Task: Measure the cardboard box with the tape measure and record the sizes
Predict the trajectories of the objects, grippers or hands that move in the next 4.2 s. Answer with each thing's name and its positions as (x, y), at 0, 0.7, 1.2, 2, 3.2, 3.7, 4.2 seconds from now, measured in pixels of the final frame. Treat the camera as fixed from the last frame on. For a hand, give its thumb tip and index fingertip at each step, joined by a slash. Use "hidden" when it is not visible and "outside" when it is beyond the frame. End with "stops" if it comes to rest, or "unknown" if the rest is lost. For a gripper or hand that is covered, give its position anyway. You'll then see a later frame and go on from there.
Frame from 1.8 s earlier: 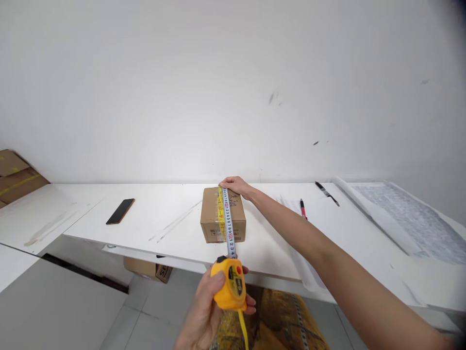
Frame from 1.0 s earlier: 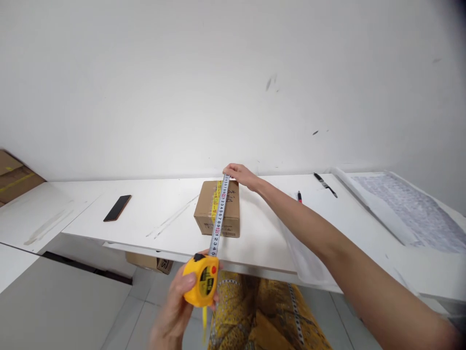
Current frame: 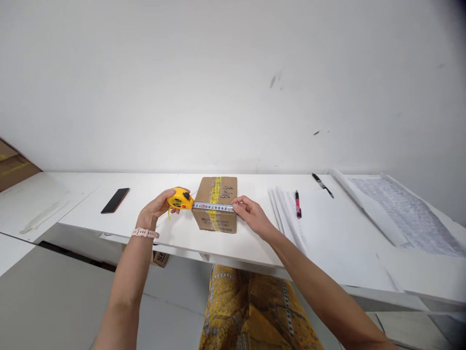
yellow tape measure: (181, 200) (179, 203) (198, 276) (187, 212) (223, 206) (222, 225) (220, 225)
small cardboard box with yellow tape: (216, 204) (216, 204) (216, 204) (215, 194) hidden hidden (217, 188)
left hand: (177, 192)/(189, 194) (174, 196)/(189, 194) (192, 294)/(214, 255) (186, 211)/(189, 201) (228, 204)/(223, 196) (227, 226)/(222, 212) (222, 227)/(222, 215)
right hand: (233, 204)/(232, 207) (233, 205)/(234, 210) (229, 226)/(227, 227) (220, 183)/(220, 179) unknown

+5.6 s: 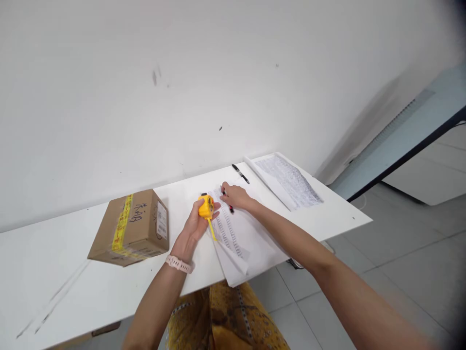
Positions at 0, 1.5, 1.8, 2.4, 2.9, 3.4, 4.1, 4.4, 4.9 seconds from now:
red and black pen: (228, 200) (239, 186) (239, 187) (239, 186) (239, 185) (239, 186) (239, 185) (240, 184) (232, 200)
right hand: (222, 195)/(222, 192) (226, 193)/(234, 195) (226, 194)/(233, 195) (228, 194)/(235, 194) (228, 194)/(234, 194) (229, 194)/(234, 194) (229, 193)/(235, 194) (229, 193)/(235, 194) (237, 192)/(225, 189)

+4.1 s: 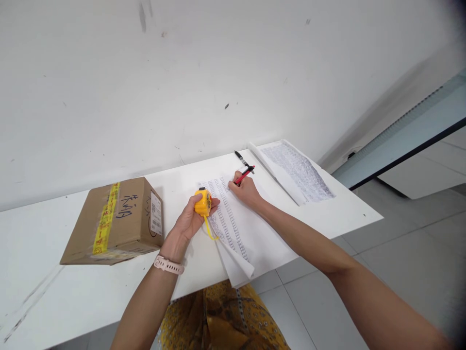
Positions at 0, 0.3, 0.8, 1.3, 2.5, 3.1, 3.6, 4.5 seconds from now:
yellow tape measure: (203, 203) (203, 203) (203, 208) (191, 288) outside outside outside (21, 265)
red and black pen: (242, 176) (243, 175) (232, 192) (225, 204) stops
left hand: (203, 195)/(211, 195) (203, 196)/(211, 195) (203, 199)/(208, 198) (204, 316)/(166, 234) outside outside outside (18, 237)/(45, 238)
right hand: (231, 185)/(237, 185) (231, 185)/(238, 186) (239, 183)/(226, 179) (171, 246)/(177, 255) (89, 206)/(115, 207) (90, 198)/(116, 202) (116, 244)/(154, 239) (113, 243)/(135, 241)

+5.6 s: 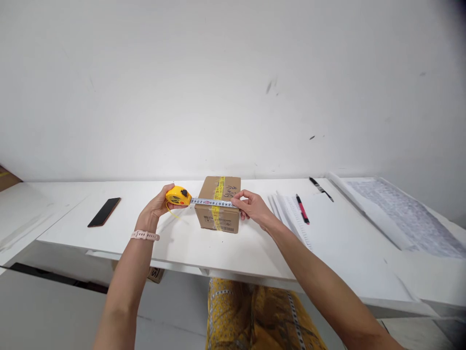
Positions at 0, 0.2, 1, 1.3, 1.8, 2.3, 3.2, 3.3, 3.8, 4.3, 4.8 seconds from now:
yellow tape measure: (178, 197) (178, 197) (189, 286) (175, 231) (185, 221) (205, 211) (214, 218) (213, 217) (214, 218) (196, 263) (303, 256)
small cardboard box with yellow tape: (218, 203) (218, 203) (218, 203) (219, 204) (218, 201) (216, 185) stops
left hand: (176, 184)/(184, 190) (176, 184)/(183, 190) (177, 282)/(199, 257) (166, 226)/(174, 221) (177, 214)/(185, 211) (195, 202)/(202, 198) (213, 212)/(217, 208) (212, 213)/(216, 207) (211, 211)/(214, 207) (190, 260)/(195, 243) (309, 262)/(288, 216)
right hand: (231, 199)/(235, 203) (231, 199)/(235, 204) (236, 211)/(232, 207) (231, 226)/(231, 188) (228, 210)/(229, 190) (225, 166)/(222, 167) (226, 166)/(213, 163) (226, 166)/(214, 163) (227, 166)/(214, 163) (225, 194)/(214, 188) (323, 232)/(309, 223)

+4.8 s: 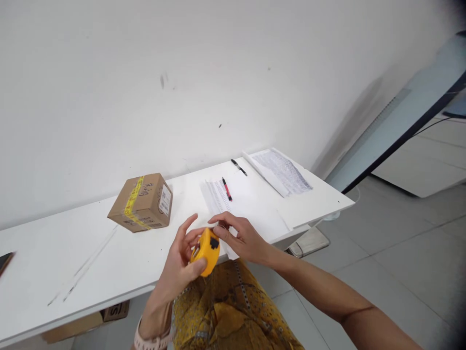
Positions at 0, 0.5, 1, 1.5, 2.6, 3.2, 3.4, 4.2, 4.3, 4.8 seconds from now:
yellow tape measure: (206, 253) (219, 197) (217, 203) stops
red and black pen: (226, 189) (227, 189) (243, 176) (237, 176) stops
left hand: (205, 259)/(197, 217) (226, 197)/(218, 181) (224, 218)/(222, 192) (223, 223)/(221, 192) (219, 221)/(219, 192) stops
right hand: (218, 224)/(211, 218) (223, 184)/(225, 179) (231, 170)/(232, 175) (225, 181)/(228, 184) (227, 185)/(233, 187) stops

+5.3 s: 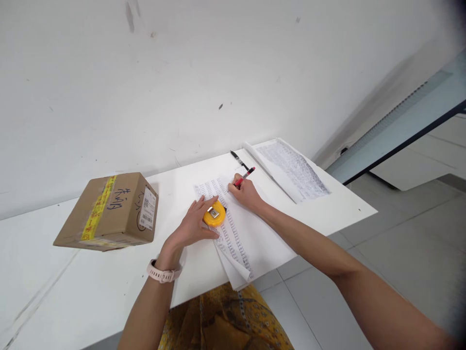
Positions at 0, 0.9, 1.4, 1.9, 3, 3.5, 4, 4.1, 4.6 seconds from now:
yellow tape measure: (214, 214) (214, 214) (149, 247) (21, 298) hidden outside outside outside outside
red and black pen: (242, 178) (238, 191) (221, 210) (221, 210) (221, 210) (221, 210) (221, 210) (221, 210) hidden
left hand: (218, 235)/(218, 197) (223, 233)/(218, 199) (153, 251)/(132, 225) outside/(14, 279) unknown
right hand: (229, 187)/(236, 188) (239, 183)/(229, 179) (233, 185)/(226, 181) unknown

